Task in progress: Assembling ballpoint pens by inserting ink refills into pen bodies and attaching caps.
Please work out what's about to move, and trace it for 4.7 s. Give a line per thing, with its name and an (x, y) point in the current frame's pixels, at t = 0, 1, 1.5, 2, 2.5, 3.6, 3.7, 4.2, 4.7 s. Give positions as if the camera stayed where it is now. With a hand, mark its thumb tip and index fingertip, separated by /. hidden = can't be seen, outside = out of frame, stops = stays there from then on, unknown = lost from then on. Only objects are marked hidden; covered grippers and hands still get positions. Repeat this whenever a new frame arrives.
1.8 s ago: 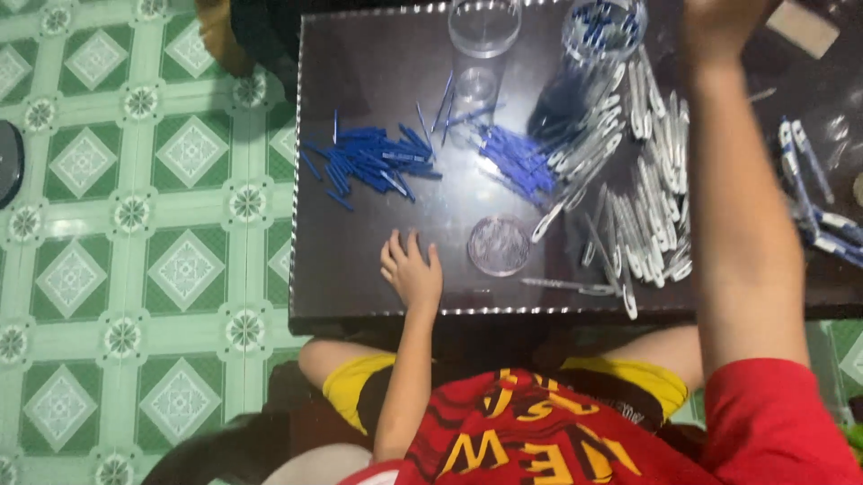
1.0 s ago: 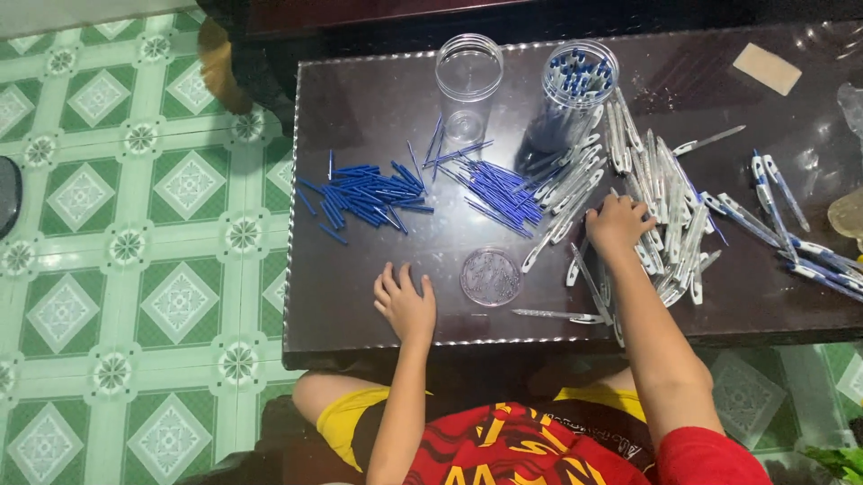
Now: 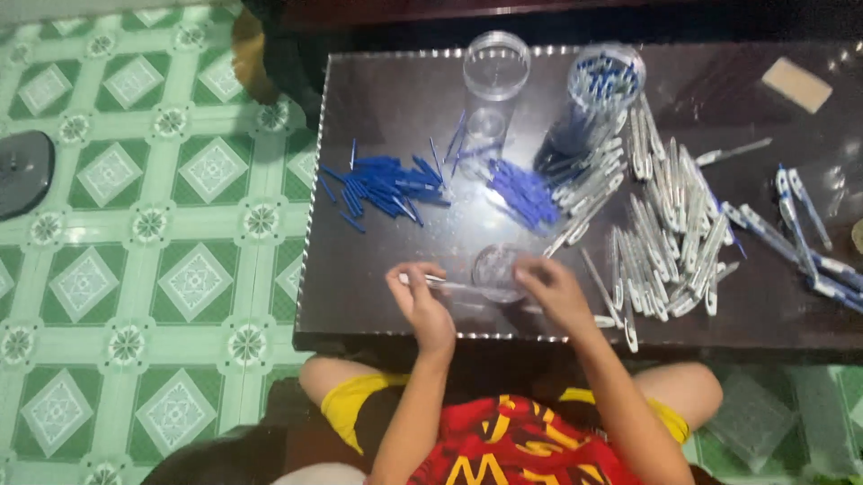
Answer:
clear pen body with white clip: (452, 284) (486, 270) (507, 277) (503, 277) (489, 273) (435, 268) (427, 268) (431, 268) (443, 262)
left hand: (409, 271)/(412, 270) (487, 276)/(492, 256) (509, 285)/(509, 269) (506, 284)/(512, 265) (483, 269)/(491, 249) (430, 273)/(434, 251) (425, 275)/(427, 254) (430, 273)/(428, 256) (445, 267)/(443, 251)
right hand: (514, 274)/(517, 268) (503, 248)/(507, 241) (515, 260)/(508, 256) (517, 266)/(515, 263) (495, 257)/(489, 253) (477, 208)/(476, 186) (485, 205)/(477, 188) (495, 197)/(489, 179) (489, 193)/(489, 186)

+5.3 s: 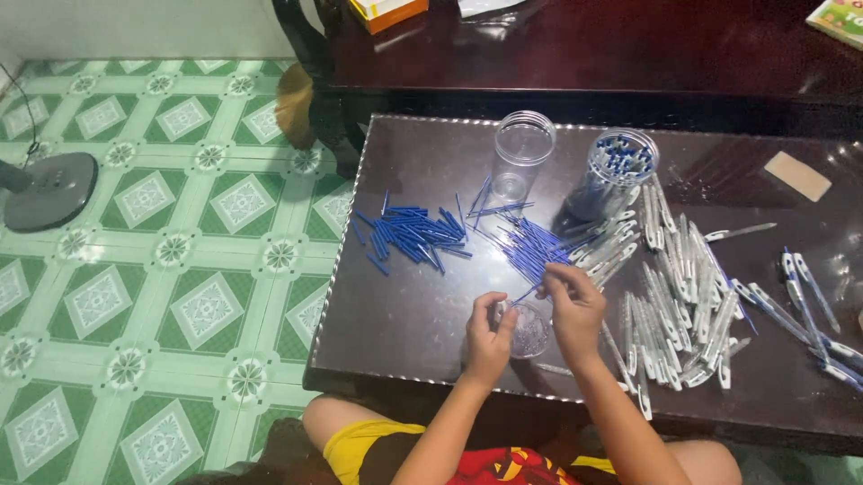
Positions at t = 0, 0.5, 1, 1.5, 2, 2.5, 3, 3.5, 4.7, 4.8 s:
clear pen body with white clip: (500, 310) (487, 314) (494, 316) (510, 316) (519, 319) (520, 322) (506, 318) hidden hidden hidden
thin blue ink refill: (527, 292) (512, 319) (528, 304) (546, 287) (538, 300) (561, 288) (530, 293) hidden hidden hidden
left hand: (513, 308)/(504, 296) (502, 310)/(494, 301) (501, 306)/(503, 298) (527, 317)/(526, 312) (523, 319)/(523, 314) (523, 321)/(525, 315) (504, 314)/(501, 313) (517, 301)/(502, 285) (479, 301)/(481, 303) (432, 279)/(431, 284)
right hand: (547, 276)/(543, 266) (520, 321)/(523, 320) (545, 281)/(544, 281) (554, 285)/(545, 283) (540, 299)/(531, 303) (564, 289)/(552, 290) (520, 302)/(514, 307) (519, 302)/(508, 304) (486, 316)/(488, 315) (489, 315)/(491, 315)

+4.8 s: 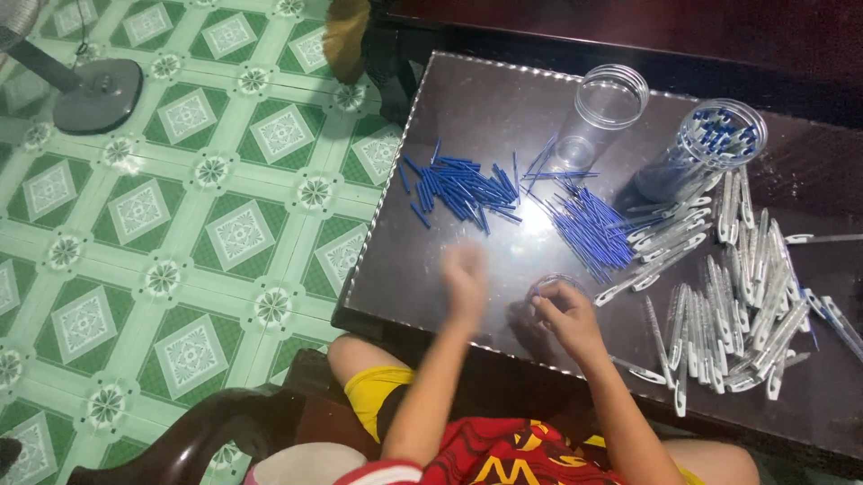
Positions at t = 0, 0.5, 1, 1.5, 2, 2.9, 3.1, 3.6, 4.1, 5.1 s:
clear pen body with white clip: hidden hidden (535, 296) (564, 338) (571, 350) (581, 360) (590, 363) (595, 347) (594, 348) hidden
dark blue pen plunger tube: (419, 217) (413, 217) (475, 290) (517, 324) (527, 335) (542, 344) (557, 349) (572, 328) (576, 334) hidden
left hand: (476, 250)/(474, 255) (411, 222)/(407, 224) (466, 289)/(469, 290) (501, 315)/(504, 316) (513, 322)/(517, 325) (530, 328)/(525, 336) (550, 341)/(543, 346) (582, 339)/(596, 317) (571, 340)/(589, 301) (489, 279)/(476, 269)
right hand: (531, 297)/(532, 298) (548, 303)/(550, 300) (511, 291)/(504, 286) (538, 328)/(530, 323) (549, 339)/(541, 337) (553, 343)/(547, 345) (560, 351)/(554, 342) (576, 350)/(588, 291) (571, 343)/(593, 302) (738, 159)/(749, 140)

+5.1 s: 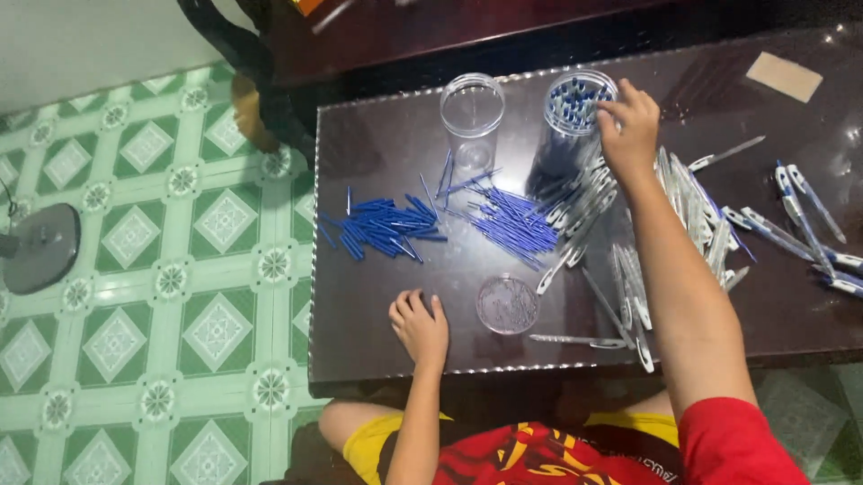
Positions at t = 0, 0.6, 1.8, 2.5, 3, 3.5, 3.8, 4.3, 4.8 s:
clear pen body with white clip: hidden hidden (583, 332) (532, 320) (529, 320) (542, 333) (528, 329) (528, 339) (532, 346)
left hand: (434, 298)/(420, 292) (435, 297)/(422, 292) (498, 306)/(494, 299) (495, 293)/(491, 286) (501, 302)/(497, 296) (506, 310)/(500, 300) (505, 317)/(507, 309) (516, 334)/(522, 327) (521, 335)/(516, 324)
right hand: (602, 110)/(604, 91) (597, 208)/(609, 214) (575, 332)/(568, 302) (525, 325)/(515, 297) (519, 318)/(513, 305) (515, 318)/(514, 303) (512, 328)/(506, 311) (521, 341)/(511, 316) (524, 349)/(521, 330)

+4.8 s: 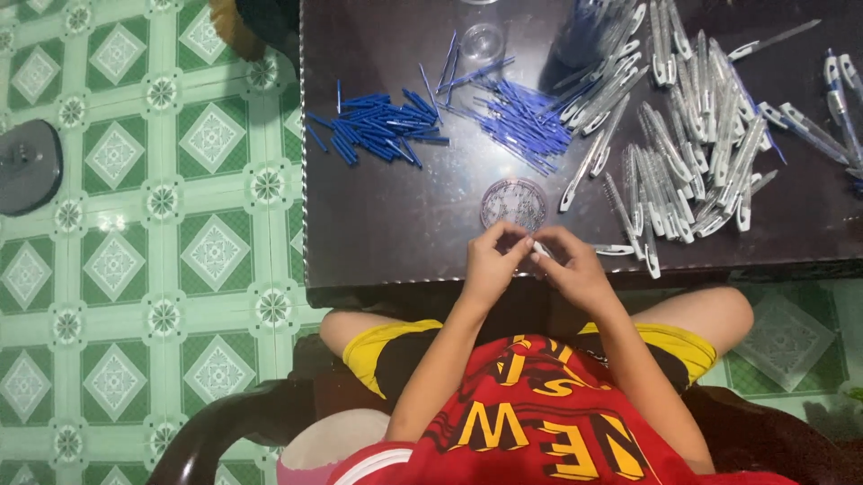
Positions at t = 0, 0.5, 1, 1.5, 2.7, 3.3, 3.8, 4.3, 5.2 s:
clear pen body with white clip: (542, 251) (602, 275) (600, 287) (560, 275) (535, 282) (543, 287) (545, 283) (541, 278) (548, 278)
thin blue ink refill: hidden hidden hidden (467, 174) (479, 204) (504, 206) (506, 204) (505, 206) (524, 203)
left hand: (532, 239)/(526, 228) (506, 150)/(510, 144) (498, 162)/(501, 159) (466, 167)/(455, 146) (506, 229)/(497, 231) (520, 228)/(514, 228) (522, 226)/(516, 230) (521, 228)/(516, 232) (421, 175)/(416, 180)
right hand: (534, 253)/(531, 234) (593, 247)/(598, 233) (591, 253)/(595, 238) (536, 242)/(534, 226) (508, 249)/(505, 231) (517, 251)/(519, 237) (521, 249)/(525, 232) (517, 245)/(521, 230) (531, 239)/(537, 226)

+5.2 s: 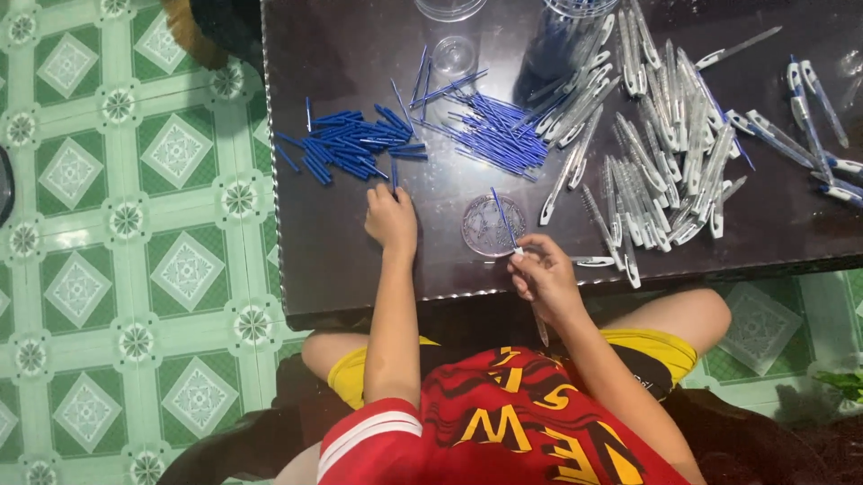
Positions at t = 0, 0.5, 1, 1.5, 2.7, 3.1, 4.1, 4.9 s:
clear pen body with white clip: (533, 294) (523, 294) (530, 337) (537, 347) (533, 340) (534, 322) (540, 364) (532, 433)
thin blue ink refill: (504, 218) (479, 255) (476, 311) (484, 324) hidden hidden hidden hidden
dark blue pen plunger tube: (394, 174) (413, 253) (414, 304) (414, 313) (514, 349) (511, 310) (485, 363) (459, 459)
left hand: (397, 190)/(392, 196) (396, 259)/(397, 252) (378, 302)/(391, 294) (379, 313)/(393, 306) (491, 338)/(508, 339) (516, 319)/(514, 304) (486, 374)/(487, 356) (459, 475)/(449, 453)
right hand: (513, 255)/(519, 241) (508, 289)/(505, 276) (519, 339)/(508, 330) (524, 350)/(514, 343) (530, 353)/(520, 328) (524, 332)/(536, 305) (506, 369)/(523, 335) (556, 419)/(575, 383)

